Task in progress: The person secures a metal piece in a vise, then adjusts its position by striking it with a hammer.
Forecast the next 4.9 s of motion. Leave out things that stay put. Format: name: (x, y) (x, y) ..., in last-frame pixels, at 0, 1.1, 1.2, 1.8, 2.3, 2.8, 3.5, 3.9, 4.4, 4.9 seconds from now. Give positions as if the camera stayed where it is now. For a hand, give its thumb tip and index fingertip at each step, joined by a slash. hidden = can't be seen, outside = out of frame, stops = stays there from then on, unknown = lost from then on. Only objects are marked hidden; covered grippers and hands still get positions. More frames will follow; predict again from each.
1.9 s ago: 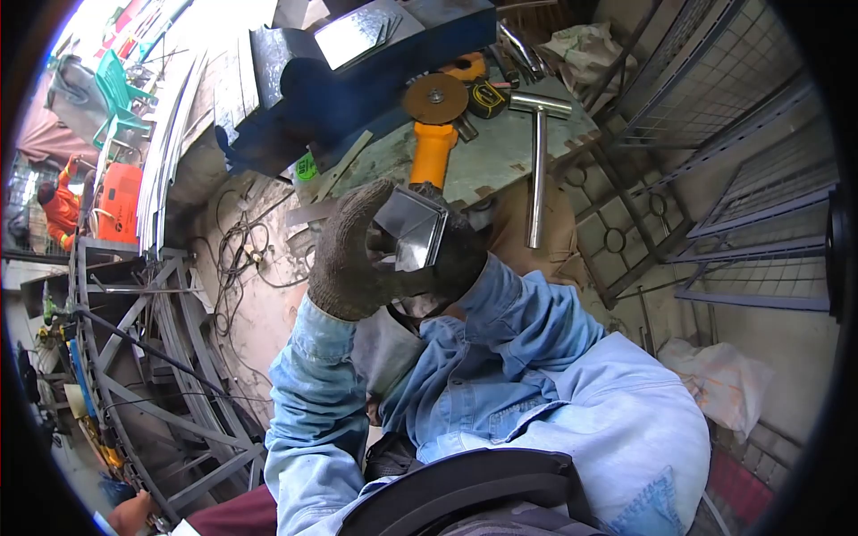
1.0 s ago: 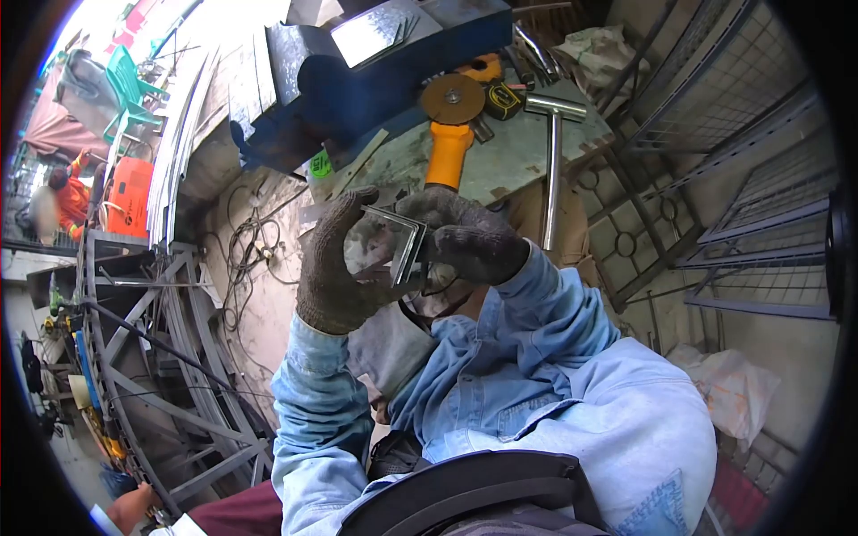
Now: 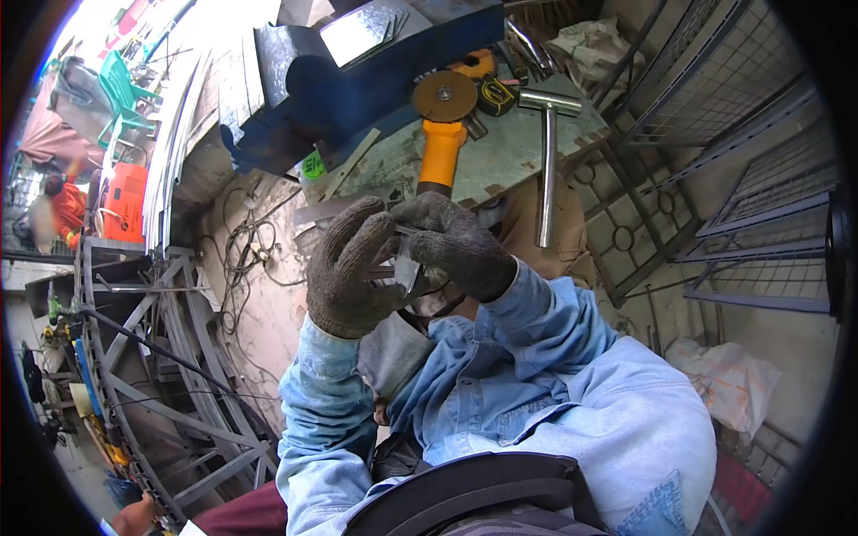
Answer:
bent shiny metal sheet piece: (405, 261) (398, 143) (405, 145) (402, 144) (400, 147) (391, 157) stops
shiny metal plate: (362, 35) (362, 35) (362, 35) (362, 35) (362, 35) (382, 22) stops
left hand: (420, 280)/(386, 213) (409, 167)/(382, 107) (412, 170)/(390, 113) (405, 162)/(392, 108) (391, 151)/(383, 116) (371, 62)/(363, 4) (378, 62)/(352, 3) (377, 63)/(355, 6) (381, 58)/(354, 5) (383, 60)/(361, 16)
right hand: (405, 241)/(384, 219) (463, 174)/(465, 168) (462, 176)/(463, 168) (461, 177)/(462, 171) (462, 177)/(462, 171) (460, 177)/(462, 173) (463, 178)/(464, 170) (463, 179)/(463, 171) stops

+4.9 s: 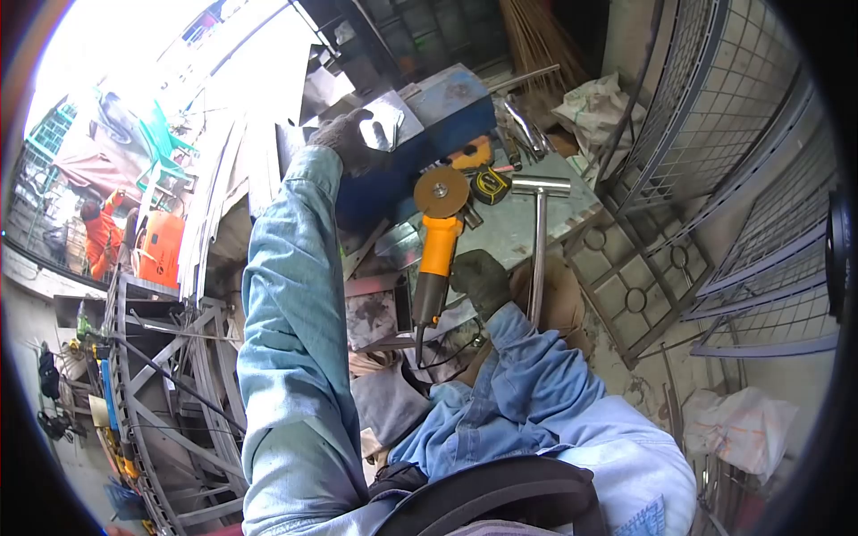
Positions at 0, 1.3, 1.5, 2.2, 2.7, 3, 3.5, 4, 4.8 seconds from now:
shiny metal plate: (382, 126) (384, 127) (382, 122) (402, 278) (332, 274) (262, 178) (266, 169) (262, 170) (278, 177)
vise handle bar: hidden hidden hidden (297, 260) (297, 260) (293, 261) (305, 236) (310, 223) (314, 219)
left hand: (382, 166)/(364, 119) (386, 159)/(369, 106) (387, 156)/(369, 93) (389, 327)/(396, 267) (274, 312)/(300, 266) (220, 275)/(223, 260) (268, 255)/(258, 244) (268, 243)/(258, 234) (270, 240)/(264, 233)
right hand: (457, 265)/(455, 263) (458, 264)/(457, 263) (457, 264)/(456, 263) (401, 350)/(371, 287) (304, 336)/(261, 240) (239, 238)/(211, 161) (245, 224)/(225, 157) (233, 221)/(228, 153) (265, 230)/(246, 170)

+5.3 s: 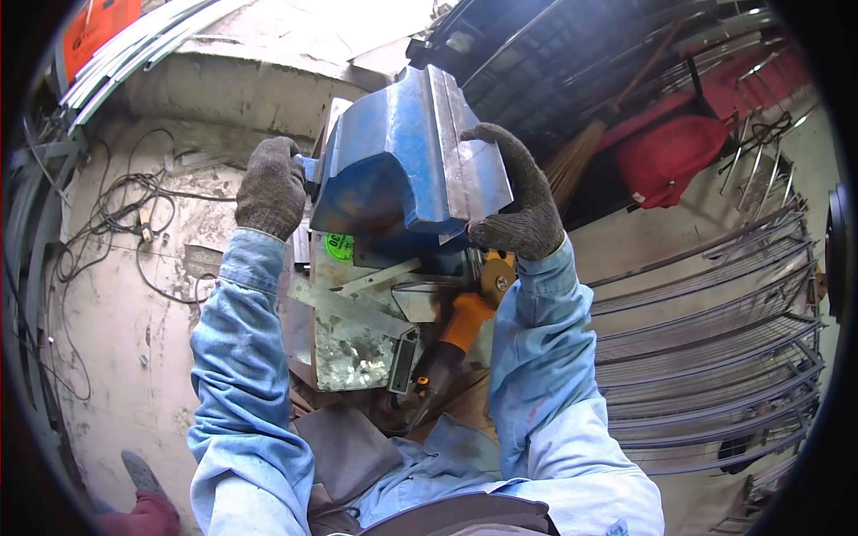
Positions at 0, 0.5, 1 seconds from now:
vise handle bar: (294, 162) (318, 106) (320, 125)
left hand: (298, 158)/(291, 152) (322, 107)/(325, 92) (318, 133)/(321, 108)

